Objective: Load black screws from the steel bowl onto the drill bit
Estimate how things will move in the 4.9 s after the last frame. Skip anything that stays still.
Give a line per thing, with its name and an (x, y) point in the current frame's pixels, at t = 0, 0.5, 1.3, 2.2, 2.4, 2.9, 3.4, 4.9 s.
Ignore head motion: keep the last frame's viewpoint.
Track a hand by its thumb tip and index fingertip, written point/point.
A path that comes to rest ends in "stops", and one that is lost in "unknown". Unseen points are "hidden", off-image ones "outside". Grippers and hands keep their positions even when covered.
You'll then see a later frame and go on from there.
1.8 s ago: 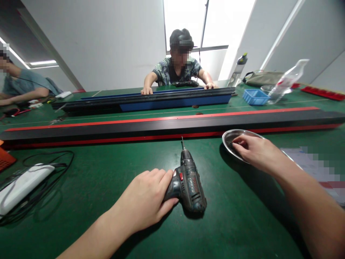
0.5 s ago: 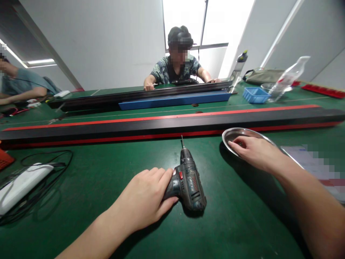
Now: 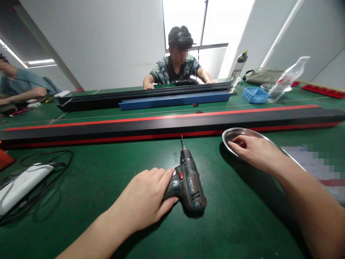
dark cordless drill: (188, 183) (188, 184) (188, 183) (188, 183) (188, 183) (188, 196) stops
small black screw: hidden hidden hidden (225, 136) (221, 141) (193, 144) (184, 139) (185, 138)
left hand: (173, 196)/(174, 175) (174, 196)/(174, 175) (174, 196)/(174, 174) (174, 196)/(174, 175) (174, 196)/(174, 176) (171, 209)/(174, 190) (172, 210)/(173, 192) (172, 209)/(173, 193)
right hand: (230, 143)/(232, 147) (229, 144)/(232, 150) (231, 147)/(230, 144) (227, 137)/(229, 140) (220, 140)/(221, 141) (192, 143)/(191, 146) (184, 138)/(183, 141) (186, 136)/(183, 142)

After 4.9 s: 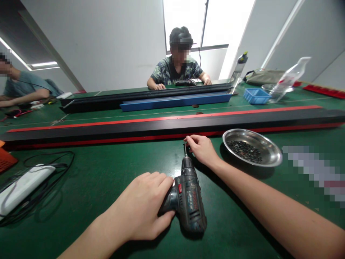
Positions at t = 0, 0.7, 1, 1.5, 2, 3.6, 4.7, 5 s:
dark cordless drill: (188, 198) (188, 187) (186, 180) (185, 179) (185, 179) (188, 187) stops
left hand: (172, 210)/(173, 195) (173, 199)/(173, 181) (173, 191)/(174, 172) (172, 191)/(172, 174) (172, 191)/(172, 175) (172, 200)/(174, 180) stops
right hand: (186, 137)/(183, 143) (189, 135)/(186, 138) (189, 135)/(185, 138) (187, 135)/(183, 140) (187, 136)/(182, 141) (242, 132)/(244, 144) (228, 146)/(231, 154) (229, 145)/(235, 155)

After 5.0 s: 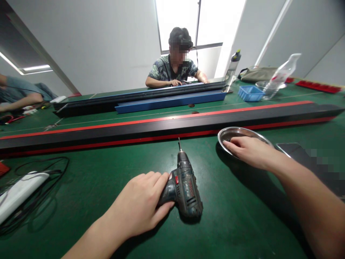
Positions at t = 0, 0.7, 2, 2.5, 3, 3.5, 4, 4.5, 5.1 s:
right hand: (224, 143)/(231, 154) (224, 141)/(233, 152) (224, 141)/(228, 148) (223, 140)/(228, 146) (222, 141)/(228, 147) (222, 141)/(227, 147) (222, 142)/(227, 148) (223, 142)/(227, 150) (224, 143)/(227, 146)

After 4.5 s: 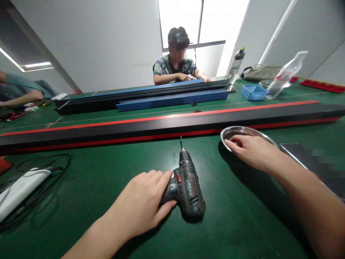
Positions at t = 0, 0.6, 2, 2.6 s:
right hand: (226, 142)/(229, 149) (227, 142)/(229, 145) (227, 143)/(230, 151) (235, 145)/(229, 142)

